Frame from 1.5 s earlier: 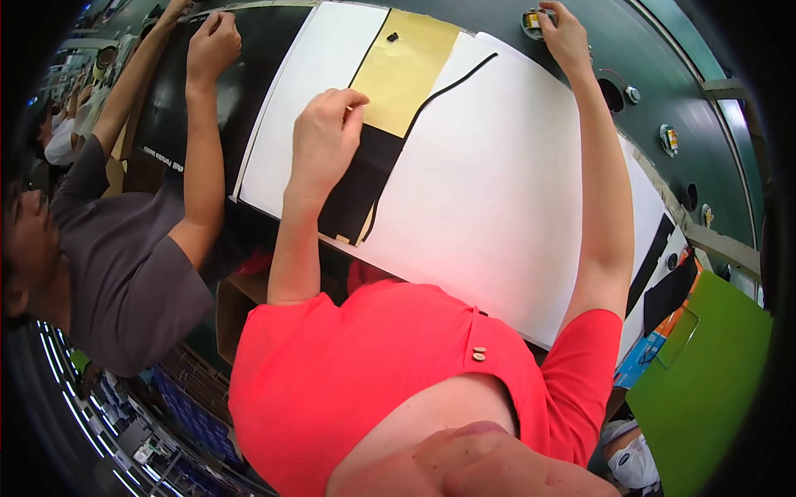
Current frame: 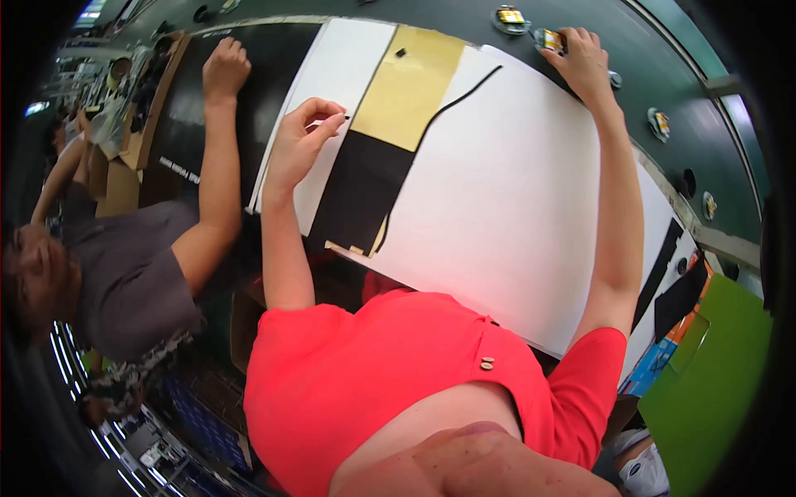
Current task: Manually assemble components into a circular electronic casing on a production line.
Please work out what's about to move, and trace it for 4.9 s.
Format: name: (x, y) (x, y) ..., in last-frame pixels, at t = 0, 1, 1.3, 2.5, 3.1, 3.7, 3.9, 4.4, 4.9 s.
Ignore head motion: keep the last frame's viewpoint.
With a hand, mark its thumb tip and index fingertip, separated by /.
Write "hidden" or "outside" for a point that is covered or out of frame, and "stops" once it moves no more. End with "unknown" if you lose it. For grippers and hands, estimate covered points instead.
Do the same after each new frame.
round circuit board assembly with yellow battery: (551, 41) (569, 183) (569, 183) (570, 198) stops
left hand: (339, 117)/(341, 117) (581, 54)/(575, 52) (579, 49)/(570, 42) (563, 195)/(572, 176) (558, 196)/(574, 181) (559, 196)/(573, 173) (560, 196)/(573, 172) (556, 197)/(571, 174) (553, 202)/(570, 179)
right hand: (541, 48)/(557, 30) (559, 201)/(585, 173) (559, 201)/(586, 172) (586, 199)/(586, 197) (580, 201)/(578, 197) (578, 201)/(569, 202) stops

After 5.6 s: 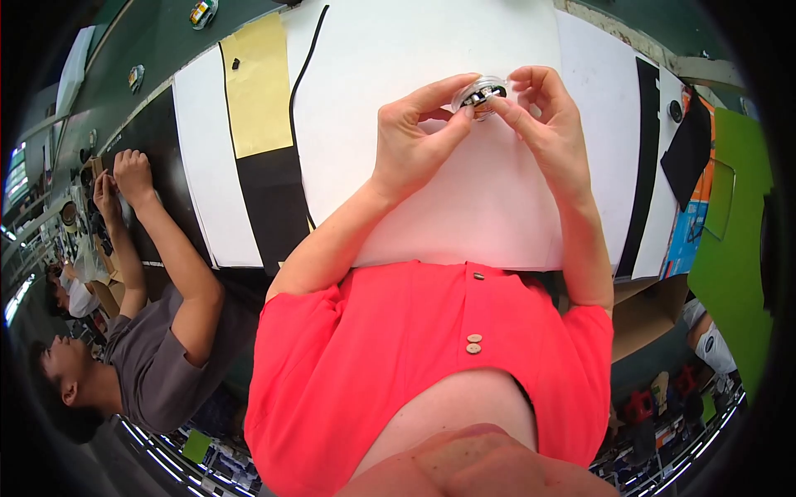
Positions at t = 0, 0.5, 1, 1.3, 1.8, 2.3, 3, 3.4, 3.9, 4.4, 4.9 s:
round circuit board assembly with yellow battery: (480, 97) (481, 104) (481, 103) (480, 104) (477, 107) (476, 116) (474, 125) (473, 130) (479, 134) (515, 52) outside
left hand: (468, 114)/(472, 77) (469, 121)/(476, 84) (466, 118)/(475, 81) (464, 122)/(473, 85) (474, 122)/(480, 81) (474, 123)/(476, 83) (465, 117)/(475, 91) (464, 122)/(477, 97) (469, 122)/(476, 98) (426, 42)/(427, 15) outside
right hand: (502, 92)/(501, 84) (495, 107)/(488, 89) (495, 106)/(487, 86) (494, 109)/(485, 89) (494, 105)/(487, 97) (489, 110)/(486, 93) (485, 116)/(480, 100) (487, 115)/(483, 112) (492, 112)/(487, 110) (527, 36)/(515, 27) outside

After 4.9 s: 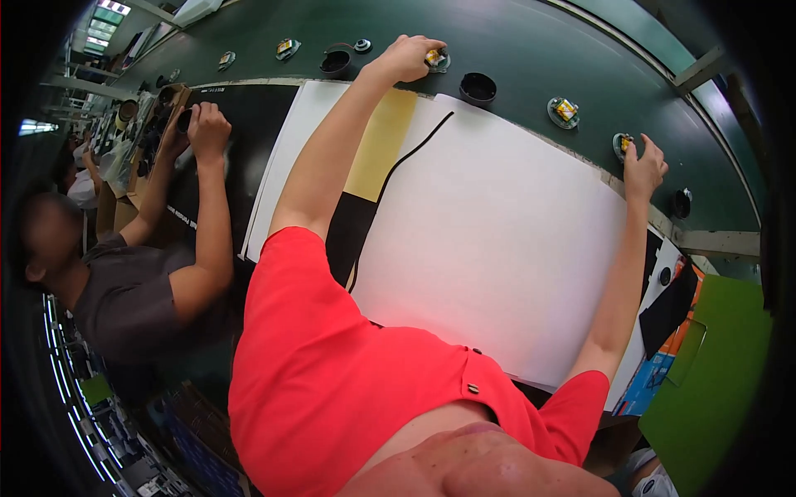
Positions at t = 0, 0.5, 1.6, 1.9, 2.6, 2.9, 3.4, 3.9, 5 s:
round circuit board assembly with yellow battery: (624, 147) (599, 145) stops
round circuit board assembly with yellow battery: (435, 58) (454, 73) (522, 229) (519, 226) (524, 229) (527, 229) (530, 229) (530, 235) (530, 227)
left hand: (420, 70)/(444, 43) (463, 95)/(451, 55) (519, 245)/(527, 207) (513, 240)/(528, 204) (517, 226)/(528, 216) (516, 227)/(530, 216) (516, 229)/(530, 214) (511, 238)/(533, 222) (515, 228)/(533, 213)
right hand: (632, 145)/(642, 137) (565, 205)/(563, 191) (531, 238)/(524, 227) (526, 240)/(515, 235) (521, 241)/(516, 240) (523, 241)/(519, 241) (526, 241)/(521, 244) (529, 246)/(525, 251) (530, 237)/(529, 241)

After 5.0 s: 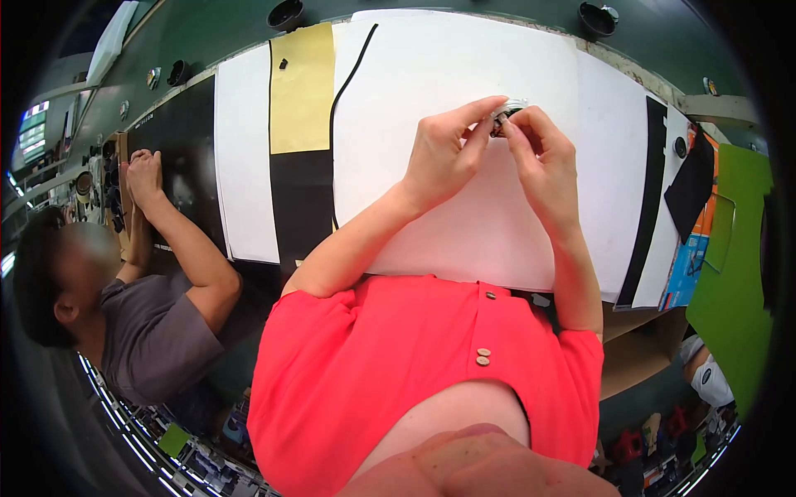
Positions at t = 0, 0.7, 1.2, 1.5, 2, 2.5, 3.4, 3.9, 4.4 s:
round circuit board assembly with yellow battery: (507, 117) (501, 137) (497, 147) (495, 149) (490, 150) (488, 152) outside stops
left hand: (491, 123)/(506, 100) (495, 143)/(504, 108) (491, 144)/(504, 116) (485, 141)/(502, 113) (487, 150)/(502, 112) (487, 142)/(500, 106) (289, 157)/(288, 150) (291, 163)/(284, 161) (281, 158)/(280, 158)
right hand: (512, 129)/(512, 134) (516, 126)/(512, 112) (505, 133)/(508, 120) (506, 136)/(508, 119) (503, 147)/(504, 117) (503, 139)/(504, 117) outside (294, 7)/outside (288, 12)/outside

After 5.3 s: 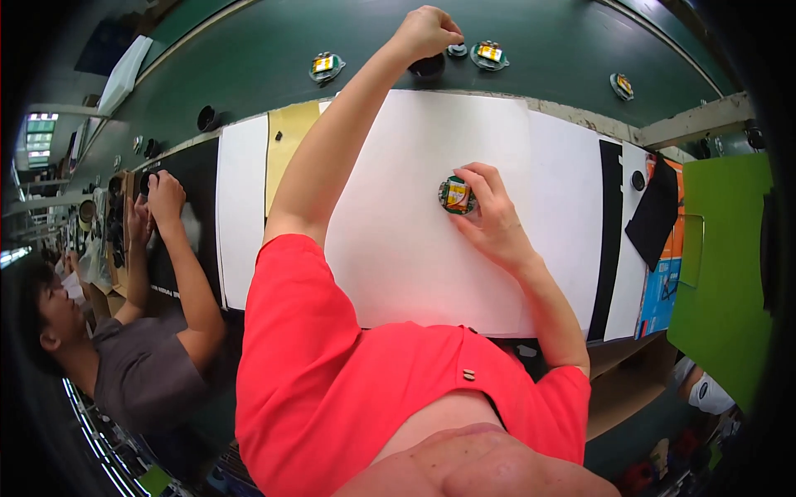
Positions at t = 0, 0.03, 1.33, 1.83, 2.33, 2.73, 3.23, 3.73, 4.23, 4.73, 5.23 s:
round circuit board assembly with yellow battery: (456, 195) (455, 196) (460, 200) (462, 199) (472, 200) (470, 201) (461, 199) (463, 201) (463, 204) (464, 210) (464, 203)
left hand: (462, 40)/(454, 37) (458, 40)/(451, 37) (455, 191)/(464, 173) (444, 192)/(449, 170) (450, 223)/(460, 170) (448, 219)/(461, 171) (444, 216)/(458, 175) (443, 219)/(460, 175) (443, 220)/(466, 178) (443, 223)/(468, 183) (451, 218)/(466, 177)
right hand: (463, 216)/(465, 173) (462, 217)/(464, 174) (459, 227)/(460, 177) (469, 203)/(474, 201) (470, 204)/(468, 206) (467, 205)/(462, 210) (462, 211)/(459, 215) (462, 208)/(460, 212) (466, 213)/(465, 218) (465, 216)/(468, 220) (473, 205)/(478, 186)

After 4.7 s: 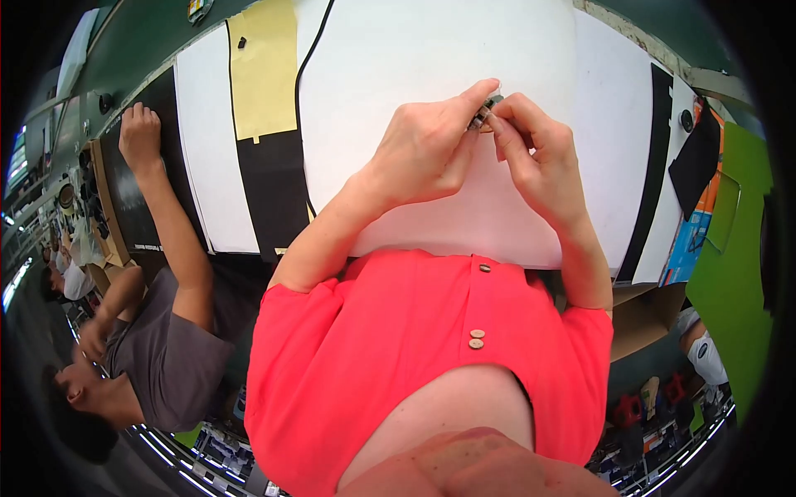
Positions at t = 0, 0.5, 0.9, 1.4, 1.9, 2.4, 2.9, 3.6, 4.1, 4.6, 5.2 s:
round circuit board assembly with yellow battery: (488, 113) (487, 110) (475, 122) (463, 123) (468, 143) (471, 135) (464, 153) outside outside stops
left hand: (464, 130)/(501, 80) (478, 125)/(497, 73) (475, 123)/(497, 80) (470, 120)/(490, 85) (471, 128)/(494, 98) (472, 126)/(495, 100) (474, 132)/(497, 106) (400, 63)/(410, 47) (359, 88)/(365, 75) (260, 137)/(261, 127) (257, 137)/(254, 134)
right hand: (495, 123)/(499, 128) (506, 109)/(511, 85) (485, 116)/(497, 89) (489, 108)/(498, 93) (493, 119)/(501, 101) (499, 117)/(504, 98) (500, 121)/(500, 100) outside outside (495, 57)/(485, 34) (495, 61)/(485, 35)

